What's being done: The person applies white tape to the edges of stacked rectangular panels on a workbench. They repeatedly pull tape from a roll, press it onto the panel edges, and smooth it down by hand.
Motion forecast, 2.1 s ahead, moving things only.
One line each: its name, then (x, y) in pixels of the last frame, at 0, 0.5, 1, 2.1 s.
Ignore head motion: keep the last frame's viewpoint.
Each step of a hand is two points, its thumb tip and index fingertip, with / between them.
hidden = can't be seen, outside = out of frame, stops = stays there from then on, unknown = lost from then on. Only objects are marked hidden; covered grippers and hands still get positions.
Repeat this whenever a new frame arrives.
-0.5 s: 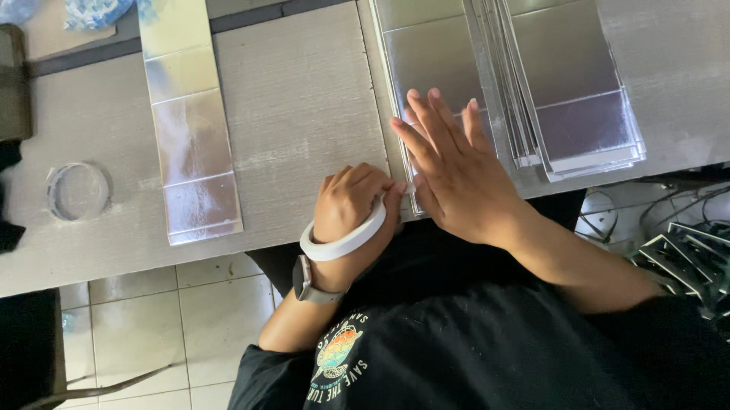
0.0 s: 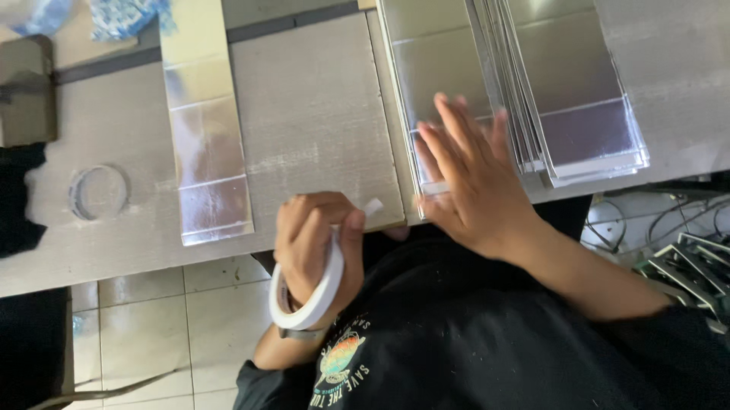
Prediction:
white tape roll: (307, 279) (333, 262) (351, 255) (367, 230)
shiny silver rectangular panel: (443, 85) (583, 67) stops
shiny silver rectangular panel: hidden (444, 93) (444, 93) (472, 77)
left hand: (354, 208)/(355, 220) (385, 202)/(379, 218) (411, 201)/(401, 211) (432, 201)/(411, 183)
right hand: (416, 198)/(423, 121) (581, 166)/(577, 177) (487, 196)/(492, 169) (509, 186)/(519, 136)

